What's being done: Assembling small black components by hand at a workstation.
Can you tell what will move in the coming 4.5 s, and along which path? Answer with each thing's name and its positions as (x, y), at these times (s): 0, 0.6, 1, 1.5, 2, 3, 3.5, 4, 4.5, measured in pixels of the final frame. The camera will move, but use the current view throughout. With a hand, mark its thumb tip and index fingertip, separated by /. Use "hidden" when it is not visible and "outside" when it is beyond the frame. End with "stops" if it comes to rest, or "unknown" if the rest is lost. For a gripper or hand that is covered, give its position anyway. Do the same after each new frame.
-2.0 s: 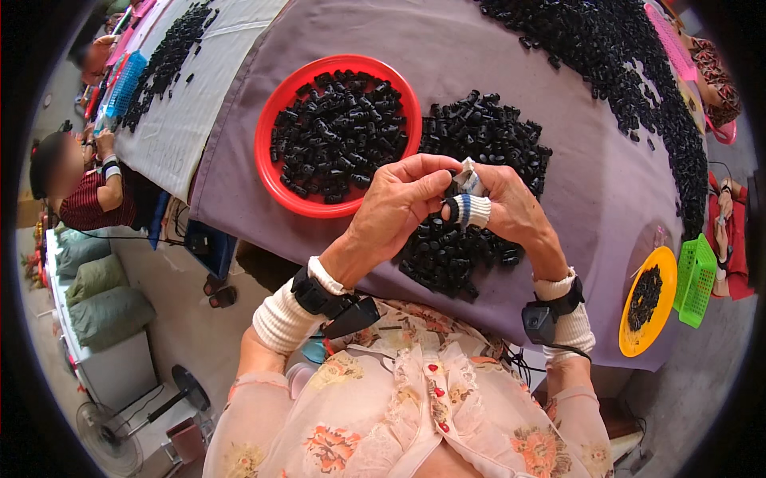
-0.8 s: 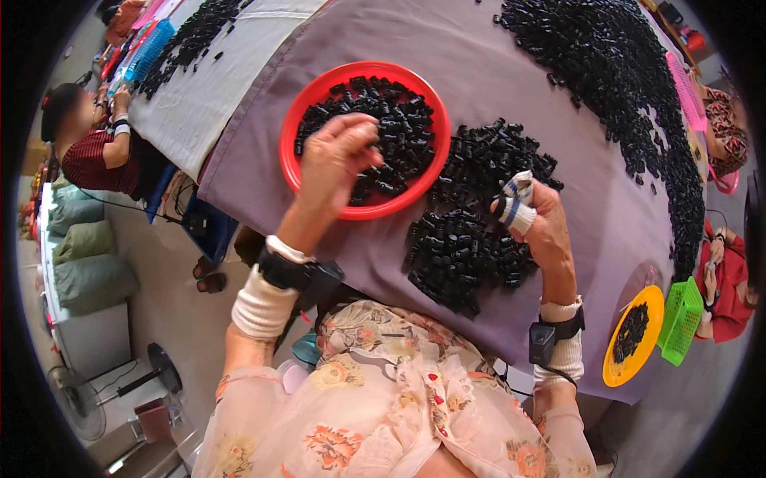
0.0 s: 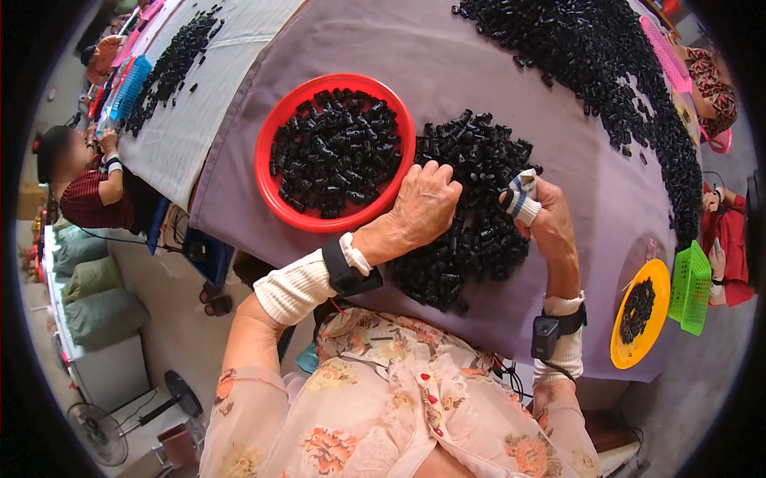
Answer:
small black plastic component: hidden (415, 165) (415, 168) (422, 174) (438, 177) (428, 179) (430, 176) (435, 172) (437, 177)
small metal trimming blade: hidden (451, 181) (433, 171) (436, 172) (446, 174) (447, 170) (447, 177) stops
left hand: (451, 204)/(445, 196) (399, 154)/(421, 146) (396, 153)/(416, 151) (404, 163)/(422, 154) (426, 170)/(435, 163) (418, 169)/(434, 159) (410, 166)/(424, 155) (425, 171)/(433, 157) (423, 166)/(439, 160)
right hand: (501, 198)/(511, 202) (436, 203)/(453, 195) (420, 192)/(436, 186) (429, 194)/(439, 182) (430, 199)/(442, 184) (437, 194)/(450, 175) (432, 197)/(444, 180) stops

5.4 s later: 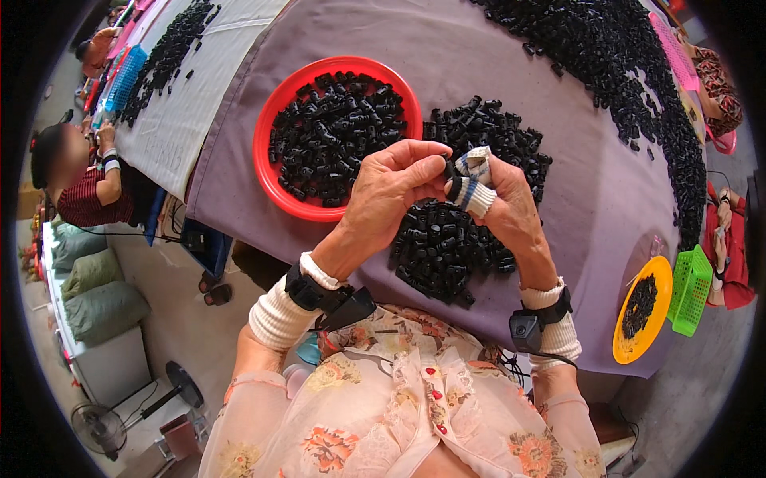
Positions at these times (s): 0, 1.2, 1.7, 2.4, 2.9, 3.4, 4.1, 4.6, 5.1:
small black plastic component: (450, 170) (460, 170) (460, 170) (436, 158) (442, 167) (441, 175) hidden hidden hidden
left hand: (434, 156)/(448, 152) (446, 166)/(455, 151) (444, 163)/(455, 152) (420, 144)/(443, 145) (426, 151)/(448, 149) (429, 151)/(445, 151) (334, 119)/(340, 111) (455, 184)/(456, 172) (476, 183)/(479, 172)
right hand: (450, 188)/(456, 180) (461, 184)/(461, 188) (467, 188)/(459, 190) (457, 178)/(461, 176) (445, 192)/(456, 181) (438, 198)/(452, 184) (483, 180)/(489, 170) (514, 173)/(513, 172) (515, 182)/(516, 179)

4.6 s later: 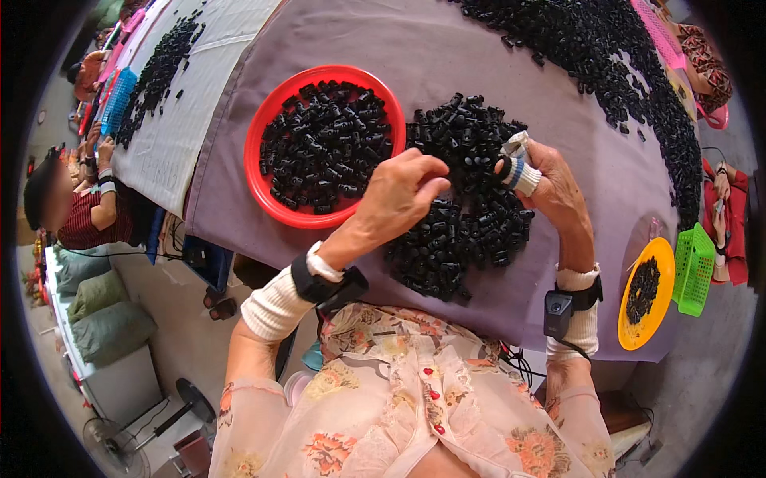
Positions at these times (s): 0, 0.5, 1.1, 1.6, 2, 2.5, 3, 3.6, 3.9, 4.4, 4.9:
small black plastic component: hidden hidden (420, 155) (398, 147) (405, 155) (419, 164) (417, 162) (418, 160) stops
small metal trimming blade: hidden hidden (435, 150) (415, 141) (423, 157) (432, 154) (431, 171) (437, 160) stops
left hand: (441, 182)/(442, 170) (463, 180)/(466, 168) (402, 150)/(413, 137) (374, 138)/(392, 127) (382, 141)/(403, 134) (398, 147)/(416, 142) (399, 147)/(414, 144) (408, 150)/(423, 142) (404, 150)/(424, 139) (403, 151)/(419, 136) (404, 158)/(415, 139)
right hand: (499, 166)/(498, 165) (501, 175)/(502, 172) (432, 169)/(436, 157) (409, 160)/(416, 161) (410, 185)/(429, 174) (410, 194)/(432, 174) (415, 207)/(431, 192) (430, 186)/(440, 168) (429, 183)/(442, 167) (424, 179)/(436, 166) (423, 178)/(437, 165)

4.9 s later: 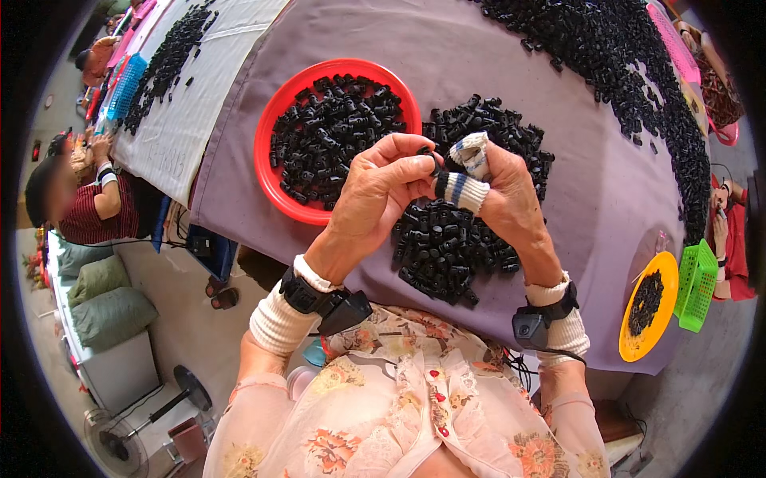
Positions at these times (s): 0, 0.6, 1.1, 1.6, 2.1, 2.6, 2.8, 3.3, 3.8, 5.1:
small black plastic component: (429, 159) (436, 161) (439, 166) (443, 162) (440, 163) (436, 165) (430, 165) (439, 173) (441, 179) (443, 183)
small metal trimming blade: (451, 164) (454, 161) (466, 157) (478, 153) (473, 154) (468, 153) (456, 162) (453, 165) (452, 170) (457, 174)
left hand: (421, 158)/(432, 139) (423, 157)/(442, 146) (428, 169)/(440, 152) (439, 176)/(445, 152) (433, 170)/(445, 155) (420, 151)/(438, 145) (415, 146)/(433, 139) (424, 152)/(446, 151) (423, 158)/(444, 156) (428, 159)/(448, 161)
right hand: (439, 180)/(453, 167) (443, 180)/(453, 173) (453, 184)/(458, 178) (460, 175)/(457, 189) (459, 171)/(453, 192) (451, 172)/(445, 186) (447, 180)/(449, 185) (432, 204)/(448, 187) (433, 209)/(447, 190) (439, 212)/(451, 199)

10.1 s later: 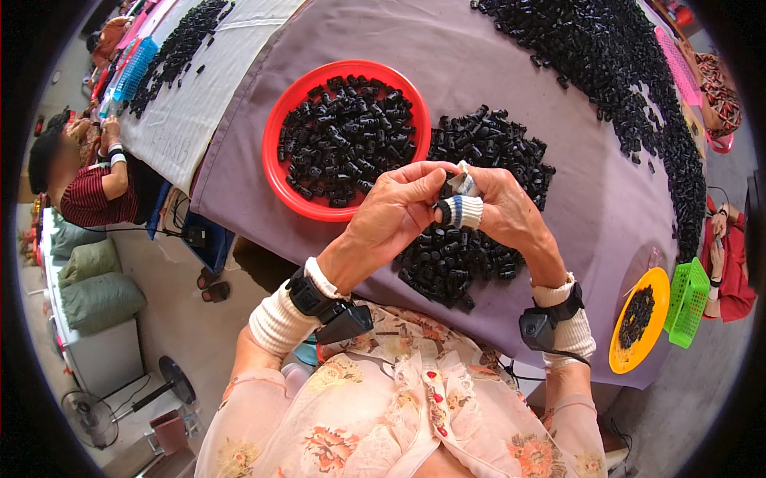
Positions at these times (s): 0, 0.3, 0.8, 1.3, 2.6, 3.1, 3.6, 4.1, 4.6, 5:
left hand: (432, 168)/(453, 167) (432, 171)/(451, 171) (434, 172)/(451, 172) (434, 172)/(452, 172) (432, 172)/(452, 171) (431, 174)/(452, 173) (434, 177)/(453, 179) (434, 178)/(455, 176) (434, 175)/(453, 174) (447, 185)/(456, 175)

